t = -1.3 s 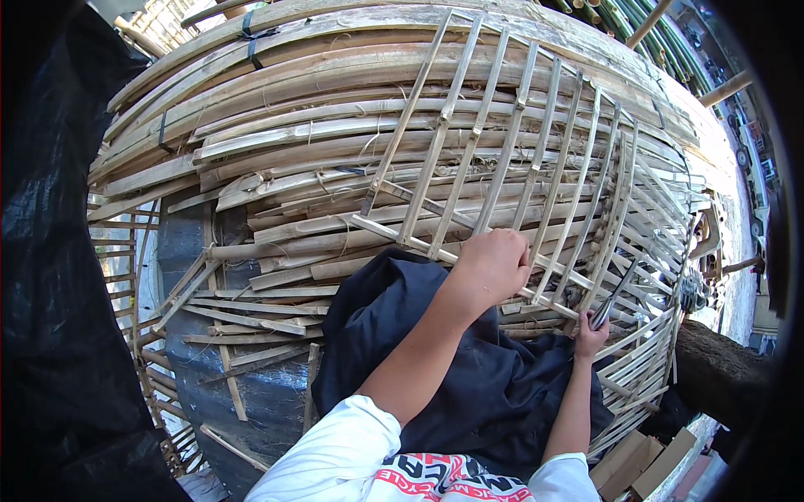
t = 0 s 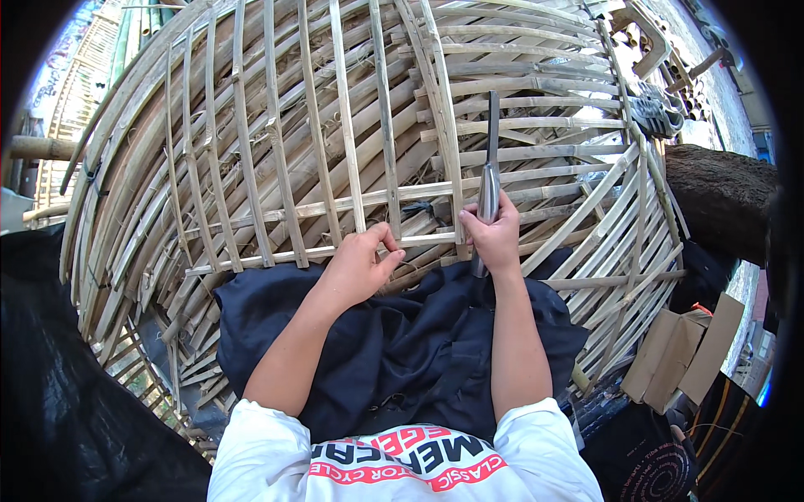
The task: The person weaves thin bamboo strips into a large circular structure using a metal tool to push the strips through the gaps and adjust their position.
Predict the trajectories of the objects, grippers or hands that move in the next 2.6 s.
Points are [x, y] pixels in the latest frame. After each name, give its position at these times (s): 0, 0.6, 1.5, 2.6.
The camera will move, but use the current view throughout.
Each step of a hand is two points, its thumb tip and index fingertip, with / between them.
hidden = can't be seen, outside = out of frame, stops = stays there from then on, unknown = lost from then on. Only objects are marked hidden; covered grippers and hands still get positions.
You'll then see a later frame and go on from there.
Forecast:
left hand: [399, 255]/[386, 254] [405, 258]/[394, 254] [404, 258]/[405, 248] [408, 259]/[404, 245]

